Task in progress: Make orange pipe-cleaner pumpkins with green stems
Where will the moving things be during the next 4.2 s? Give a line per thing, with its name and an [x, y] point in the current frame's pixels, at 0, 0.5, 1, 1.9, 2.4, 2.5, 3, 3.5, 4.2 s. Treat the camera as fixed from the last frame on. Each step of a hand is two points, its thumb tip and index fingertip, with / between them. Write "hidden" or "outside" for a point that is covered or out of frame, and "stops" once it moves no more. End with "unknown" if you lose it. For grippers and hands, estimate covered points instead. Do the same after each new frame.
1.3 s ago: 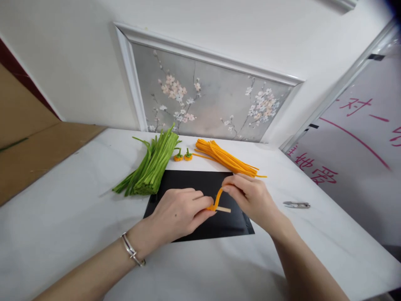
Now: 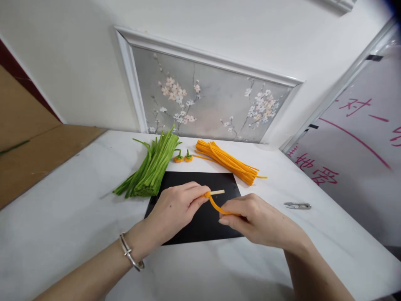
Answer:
thin wooden stick: [215, 192] [220, 205] [220, 202] [221, 209] [221, 202] [219, 198] [213, 193] [219, 207] [216, 197]
left hand: [205, 197]/[212, 196] [213, 207]/[211, 206] [211, 203]/[216, 197] [213, 210]/[212, 207] [209, 204]/[213, 194] [208, 201]/[215, 191] [203, 197]/[210, 197] [213, 209]/[208, 208] [206, 197]/[210, 203]
right hand: [221, 217]/[236, 230] [226, 186]/[222, 187] [218, 205]/[220, 213] [226, 189]/[222, 193] [215, 207]/[217, 215] [215, 209]/[219, 217] [219, 210]/[222, 219] [224, 194]/[220, 198] [213, 212]/[223, 221]

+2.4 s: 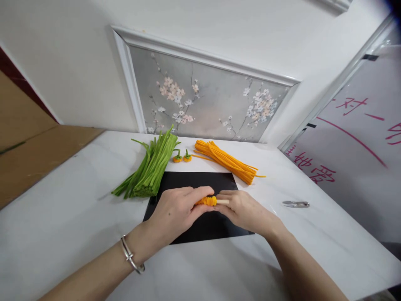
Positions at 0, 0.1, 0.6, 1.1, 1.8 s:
thin wooden stick: [220, 201] [218, 198] [212, 193] [218, 206] [216, 197]
left hand: [209, 204]/[212, 194] [207, 201]/[214, 191] [202, 197]/[209, 197] [212, 208]/[208, 208] [205, 197]/[210, 203]
right hand: [214, 207]/[217, 215] [214, 208]/[219, 216] [218, 210]/[222, 219] [223, 193]/[219, 198] [213, 212]/[222, 221]

